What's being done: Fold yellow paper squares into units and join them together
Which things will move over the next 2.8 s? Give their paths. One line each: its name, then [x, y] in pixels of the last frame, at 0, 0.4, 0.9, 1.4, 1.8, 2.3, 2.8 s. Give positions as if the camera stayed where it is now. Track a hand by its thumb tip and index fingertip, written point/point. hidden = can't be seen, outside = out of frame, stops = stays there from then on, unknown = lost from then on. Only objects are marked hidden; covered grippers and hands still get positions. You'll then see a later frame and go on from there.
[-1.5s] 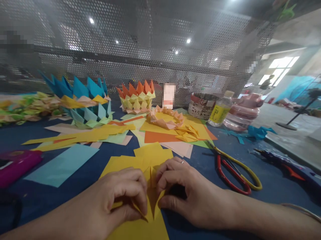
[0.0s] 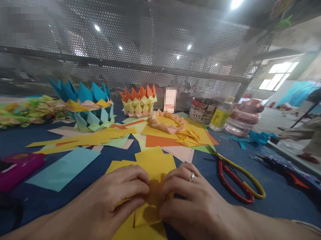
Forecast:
folded yellow paper square: [154, 195] [156, 190] [157, 195] [157, 190] [156, 193] [152, 191] [156, 179]
left hand: [144, 191]/[150, 200] [143, 198]/[153, 190] [135, 203]/[162, 181] [138, 201]/[154, 175] [143, 200]/[140, 206] [136, 196]/[149, 190] [148, 181]/[147, 185]
right hand: [162, 207]/[160, 218] [174, 183]/[166, 196] [173, 184]/[168, 197] [177, 176]/[169, 188] [177, 196]/[166, 199] [176, 185]/[171, 205] [162, 188]/[172, 194]

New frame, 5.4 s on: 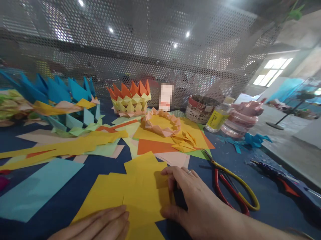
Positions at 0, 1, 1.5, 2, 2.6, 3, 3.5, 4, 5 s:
folded yellow paper square: [145, 203] [143, 199] [143, 198] [151, 179] [150, 178] [151, 180] [152, 188] [150, 192] [149, 191]
right hand: [169, 212]/[160, 179] [156, 212]/[156, 190] [167, 194]/[162, 184] [170, 174]/[168, 170] [169, 175]/[167, 173] [171, 175]/[168, 172] [169, 183]/[165, 178] [169, 182]/[165, 177] [168, 184]/[164, 181]

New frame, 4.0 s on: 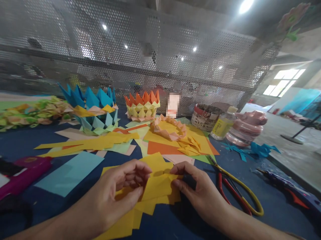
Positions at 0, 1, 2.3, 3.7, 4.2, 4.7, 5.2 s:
folded yellow paper square: [159, 185] [157, 186] [155, 203] [151, 190] stops
left hand: [147, 188]/[150, 176] [143, 187]/[150, 173] [147, 212]/[149, 211] [148, 218]/[148, 216] [145, 201]/[147, 216] [146, 208]/[150, 214] [124, 196]/[146, 202]
right hand: [175, 180]/[171, 175] [174, 181]/[170, 178] [158, 219]/[167, 221] [158, 205]/[170, 209] [159, 208]/[169, 210] [164, 214]/[160, 187] [174, 211]/[159, 186]

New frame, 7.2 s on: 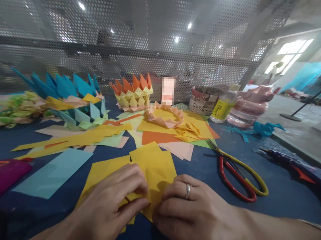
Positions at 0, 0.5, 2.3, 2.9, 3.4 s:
folded yellow paper square: [153, 195] [151, 194] [148, 186] [149, 196] [150, 191]
left hand: [148, 195]/[142, 199] [144, 196]/[142, 194] [147, 216]/[153, 214] [125, 196]/[145, 201] [121, 200]/[147, 201]
right hand: [160, 217]/[155, 224] [159, 216]/[151, 221] [178, 168]/[161, 163] [162, 201]/[160, 205] [158, 204]/[162, 209]

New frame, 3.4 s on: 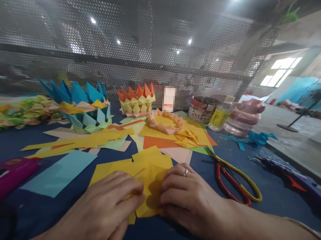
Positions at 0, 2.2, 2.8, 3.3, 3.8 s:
folded yellow paper square: [151, 192] [147, 186] stops
left hand: [124, 200]/[148, 202] [142, 200]/[132, 217] [143, 199]/[131, 214] unknown
right hand: [158, 205]/[161, 211] [154, 197]/[163, 187] [155, 191]/[160, 193] [154, 190]/[156, 192] [154, 193]/[159, 195]

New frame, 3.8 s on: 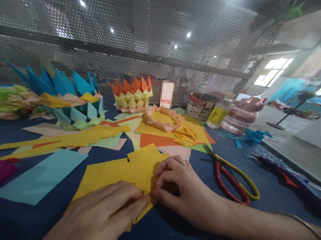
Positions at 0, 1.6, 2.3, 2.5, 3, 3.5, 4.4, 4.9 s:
folded yellow paper square: [145, 190] [152, 187] [148, 192] [148, 192] [149, 189] stops
right hand: [152, 194]/[158, 197] [169, 183]/[160, 193] [153, 198]/[163, 197] [155, 199]/[163, 198] [155, 198]/[161, 195] [150, 207]/[160, 187] [165, 204]/[159, 186] [170, 201]/[158, 185]

